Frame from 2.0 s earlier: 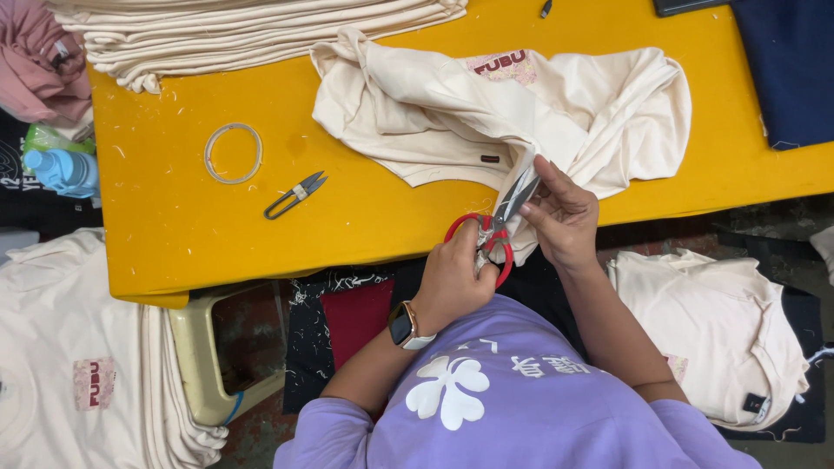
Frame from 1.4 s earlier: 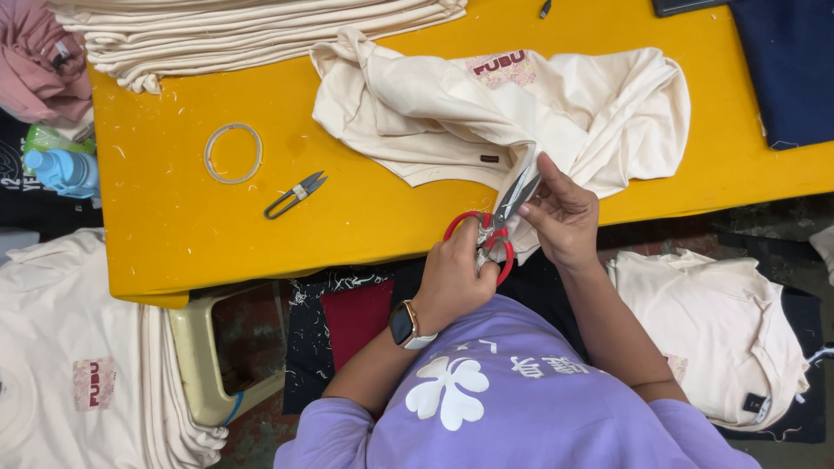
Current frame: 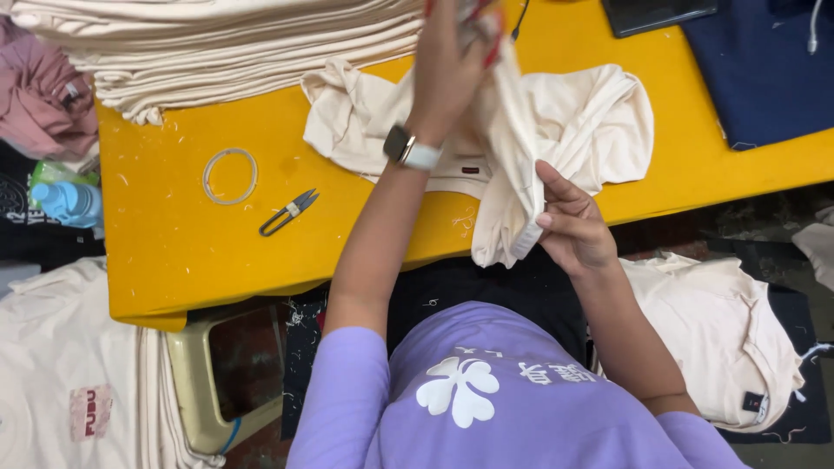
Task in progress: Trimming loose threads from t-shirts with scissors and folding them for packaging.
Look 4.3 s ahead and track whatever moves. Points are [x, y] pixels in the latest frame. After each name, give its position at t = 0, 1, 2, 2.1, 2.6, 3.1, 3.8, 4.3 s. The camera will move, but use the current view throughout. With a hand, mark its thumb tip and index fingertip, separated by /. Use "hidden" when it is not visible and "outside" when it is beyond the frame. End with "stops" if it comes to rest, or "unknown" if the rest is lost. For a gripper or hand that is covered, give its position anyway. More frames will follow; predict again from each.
red-handled scissors: [480, 20] [482, 258] [495, 246] [498, 242] [496, 244] [497, 245] [499, 245] [501, 238]
left hand: [480, 44]/[473, 8] [469, 286]/[471, 268] [484, 277]/[484, 248] [488, 275]/[487, 244] [487, 277]/[486, 247] [484, 278]/[486, 250] [488, 278]/[490, 249] [491, 271]/[495, 242]
right hand: [539, 221]/[538, 167] [523, 221]/[552, 177] [525, 222]/[550, 184] [523, 224]/[550, 183] [526, 224]/[549, 187] [536, 219]/[555, 190] [533, 217]/[553, 184] [529, 219]/[553, 179]

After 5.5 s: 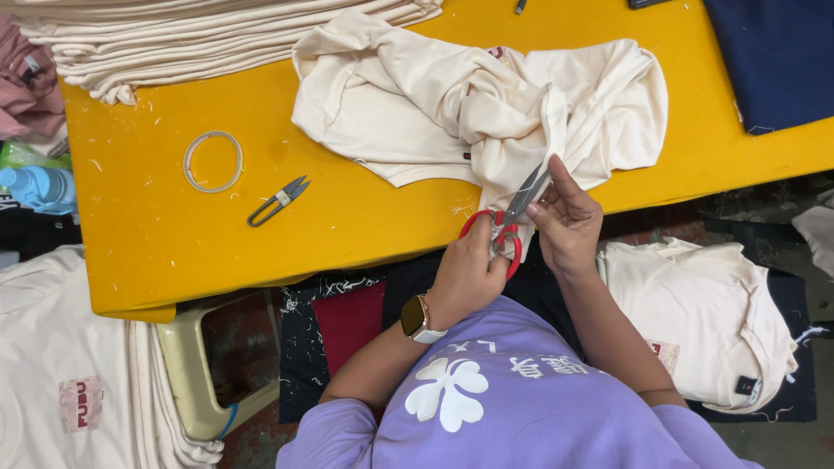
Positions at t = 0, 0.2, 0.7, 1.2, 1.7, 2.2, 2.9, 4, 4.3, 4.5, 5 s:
red-handled scissors: [507, 221] [500, 224] [501, 220] [500, 222] [491, 224] [469, 236] [495, 225] [504, 222] [501, 225] stops
left hand: [497, 256]/[497, 222] [489, 256]/[490, 224] [493, 258]/[491, 223] [491, 260]/[489, 227] [491, 259]/[486, 229] [459, 265]/[460, 238] [481, 263]/[483, 227] [493, 264]/[492, 227] [490, 264]/[493, 228] [490, 264]/[491, 232] [484, 265]/[490, 239]

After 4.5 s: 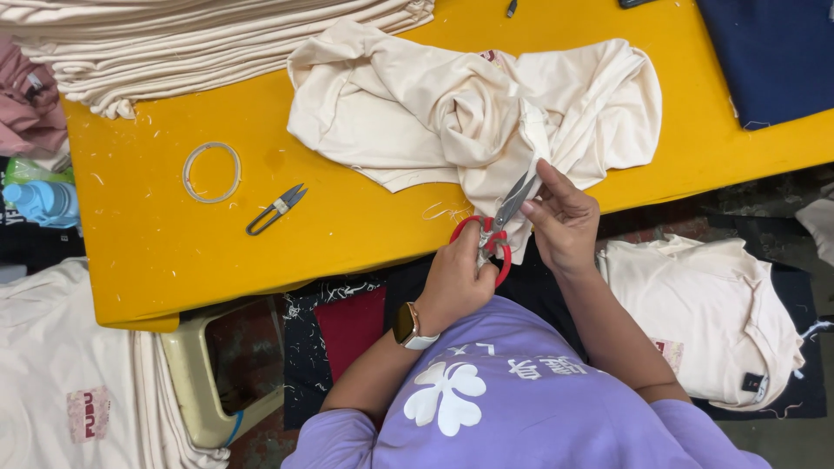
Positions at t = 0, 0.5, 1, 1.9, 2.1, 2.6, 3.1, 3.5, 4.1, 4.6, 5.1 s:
red-handled scissors: [495, 228] [494, 231] [501, 226] [501, 229] [506, 225] [507, 222] [506, 212] [464, 182] [221, 94] [366, 148] [417, 195]
cream FUBU t-shirt: [482, 116] [482, 116] [481, 116] [480, 116] [481, 117] [481, 115] [477, 114] [477, 111] [442, 131] [512, 97] [473, 86]
left hand: [487, 267]/[486, 234] [480, 267]/[486, 241] [492, 264]/[491, 229] [491, 266]/[495, 236] [497, 264]/[498, 228] [499, 259]/[500, 219] [500, 250]/[501, 208] [485, 219]/[478, 176] [261, 112]/[250, 102] [401, 175]/[405, 151] [452, 203]/[445, 174]
right hand: [522, 207]/[546, 164] [528, 203]/[543, 171] [518, 210]/[547, 159] [536, 204]/[559, 168] [531, 207]/[562, 166] [525, 211]/[557, 169] [521, 212]/[546, 176] [516, 195]/[539, 152] [495, 234]/[473, 219] outside [505, 175]/[508, 160]

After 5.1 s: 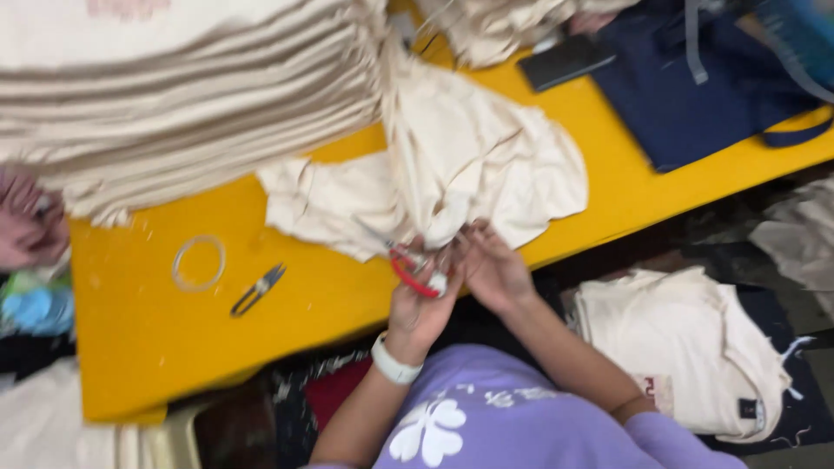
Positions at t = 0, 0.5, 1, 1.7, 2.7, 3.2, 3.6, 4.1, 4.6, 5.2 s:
red-handled scissors: [401, 255] [421, 264] [456, 215] [439, 272] [438, 276] [442, 277] [447, 271] [455, 270] [459, 277] [460, 278]
cream FUBU t-shirt: [443, 163] [456, 174] [462, 169] [458, 175] stops
left hand: [432, 261]/[425, 236] [453, 281]/[446, 248] [479, 240]/[466, 220] [432, 301]/[426, 276] [429, 307]/[425, 286] [435, 309]/[433, 285] [440, 305]/[438, 282] [448, 306]/[444, 285] [452, 309]/[452, 291] [453, 312]/[454, 294]
right hand: [476, 235]/[478, 222] [480, 248]/[490, 215] [496, 243]/[519, 205] [492, 242]/[512, 192] [473, 249]/[493, 204] [473, 248]/[491, 205] [471, 250]/[488, 206] [480, 244]/[492, 210] [489, 245]/[499, 215] [493, 248]/[503, 220]

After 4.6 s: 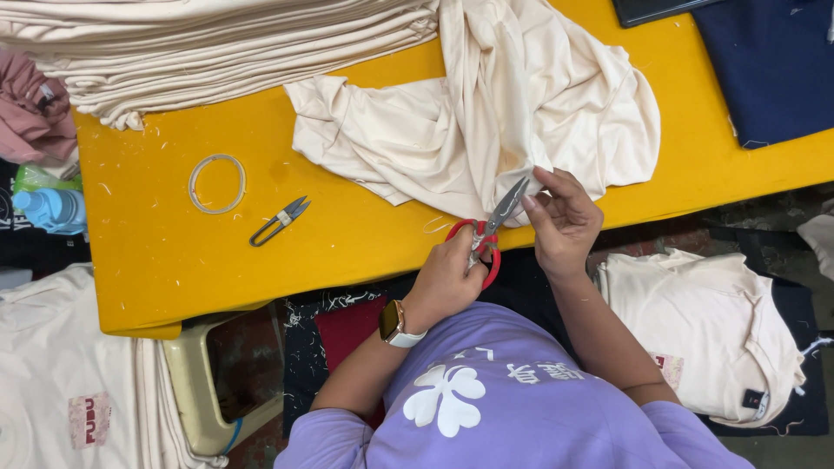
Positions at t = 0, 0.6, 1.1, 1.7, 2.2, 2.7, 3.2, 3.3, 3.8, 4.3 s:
right hand: [526, 201]/[542, 168] [529, 204]/[544, 173] [519, 210]/[541, 170] [519, 212]/[545, 168] [516, 214]/[544, 167] [523, 209]/[544, 172] [523, 214]/[543, 179] [524, 214]/[545, 179] [527, 212]/[545, 176] [517, 218]/[540, 178]

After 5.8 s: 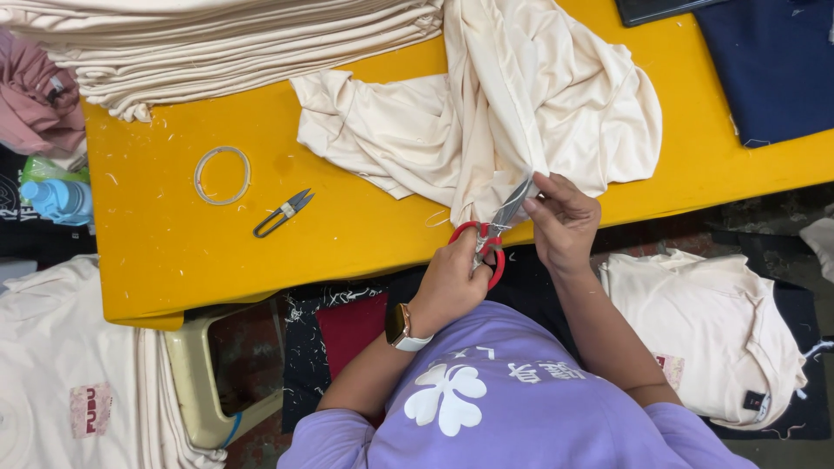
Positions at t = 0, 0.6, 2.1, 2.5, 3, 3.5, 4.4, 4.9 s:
red-handled scissors: [491, 233] [493, 230] [479, 220] [442, 210] [432, 218] [442, 234] [475, 234] [480, 230]
left hand: [480, 269]/[484, 252] [484, 265]/[486, 250] [479, 260]/[481, 237] [469, 237]/[459, 210] [463, 238]/[449, 224] [445, 268]/[436, 240] [460, 271]/[463, 248] [468, 269]/[466, 236]
right hand: [527, 205]/[545, 173] [527, 205]/[548, 168] [527, 201]/[546, 156] [495, 214]/[515, 158] [492, 211]/[487, 163] [486, 206]/[504, 156] [510, 205]/[533, 168] [509, 211]/[537, 166]

